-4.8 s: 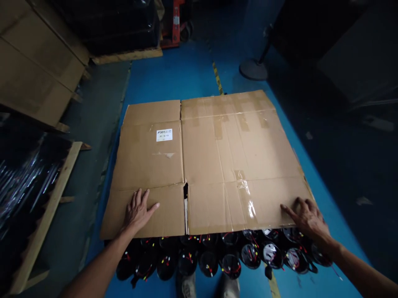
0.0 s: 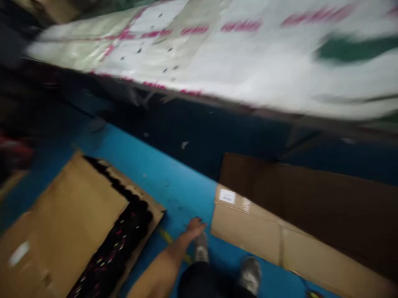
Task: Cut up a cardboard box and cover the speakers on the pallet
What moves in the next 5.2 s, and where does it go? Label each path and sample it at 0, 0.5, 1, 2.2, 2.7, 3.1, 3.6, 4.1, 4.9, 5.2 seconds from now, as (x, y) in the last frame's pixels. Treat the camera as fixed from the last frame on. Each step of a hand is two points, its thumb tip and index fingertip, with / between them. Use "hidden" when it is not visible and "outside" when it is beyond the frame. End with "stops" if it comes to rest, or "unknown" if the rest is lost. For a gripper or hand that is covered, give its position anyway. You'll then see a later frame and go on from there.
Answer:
flattened cardboard box with corner label: (308, 228) (308, 228) (250, 215) (222, 201) (222, 201) (222, 201) (222, 201) (227, 206) (223, 206) (223, 206)
yellow and black utility knife: hidden hidden (257, 212) hidden hidden hidden (203, 191) (194, 187) (188, 186) (190, 186)

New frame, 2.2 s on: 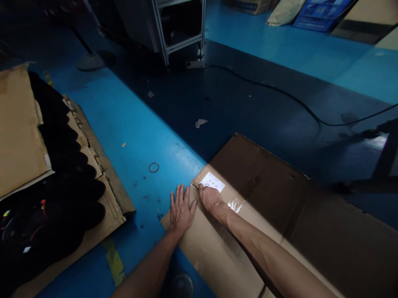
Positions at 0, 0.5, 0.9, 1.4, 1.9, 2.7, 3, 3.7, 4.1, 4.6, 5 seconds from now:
flattened cardboard box with corner label: (283, 236) (283, 236) (283, 236) (283, 236) (305, 268) (308, 273) (308, 272) (318, 285) (332, 290) outside outside
yellow and black utility knife: hidden hidden hidden (212, 200) (202, 187) (194, 181) (197, 182) (201, 184) (212, 195) (202, 184) (200, 183)
left hand: (194, 201)/(190, 188) (194, 200)/(194, 188) (194, 200)/(194, 188) (195, 200)/(194, 187) (196, 188)/(193, 188) (195, 189)/(195, 189) (200, 188)/(194, 192) (200, 189)/(197, 193) (197, 190)/(195, 190) (201, 192)/(195, 192) (201, 191)/(194, 189)

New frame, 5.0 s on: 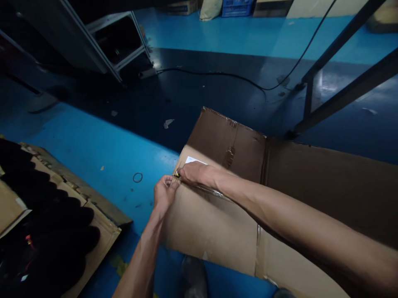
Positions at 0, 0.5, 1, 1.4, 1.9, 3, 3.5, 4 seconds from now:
flattened cardboard box with corner label: (264, 203) (269, 205) (270, 202) (270, 206) (273, 206) (270, 204) (271, 202) (274, 202)
yellow and black utility knife: (177, 175) (181, 176) (193, 181) (193, 183) (201, 187) (196, 189) (210, 194) (214, 195)
left hand: (180, 180)/(175, 181) (180, 180)/(174, 181) (181, 179)/(175, 180) (183, 179)/(180, 181) (185, 179)/(181, 180) (186, 189)/(179, 181) stops
right hand: (183, 178)/(184, 178) (185, 178)/(185, 177) (198, 183)/(197, 183) (200, 184)/(198, 185) (206, 187)/(205, 187) (203, 193)/(201, 192) (218, 197)/(213, 196) (223, 198)/(218, 197)

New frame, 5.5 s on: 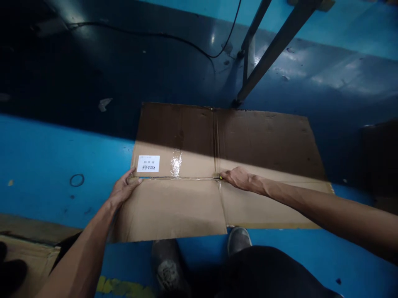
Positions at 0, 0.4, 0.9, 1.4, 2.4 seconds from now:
yellow and black utility knife: (220, 176) (218, 175) (171, 163) (171, 162) (185, 181)
left hand: (143, 178)/(135, 169) (138, 190)/(136, 188) (139, 190)/(140, 191) (138, 212)/(136, 217) (138, 226)/(133, 224)
right hand: (226, 177)/(224, 178) (223, 178)/(223, 177) (169, 169)/(174, 164) (170, 169)/(175, 164) (189, 182)/(191, 181)

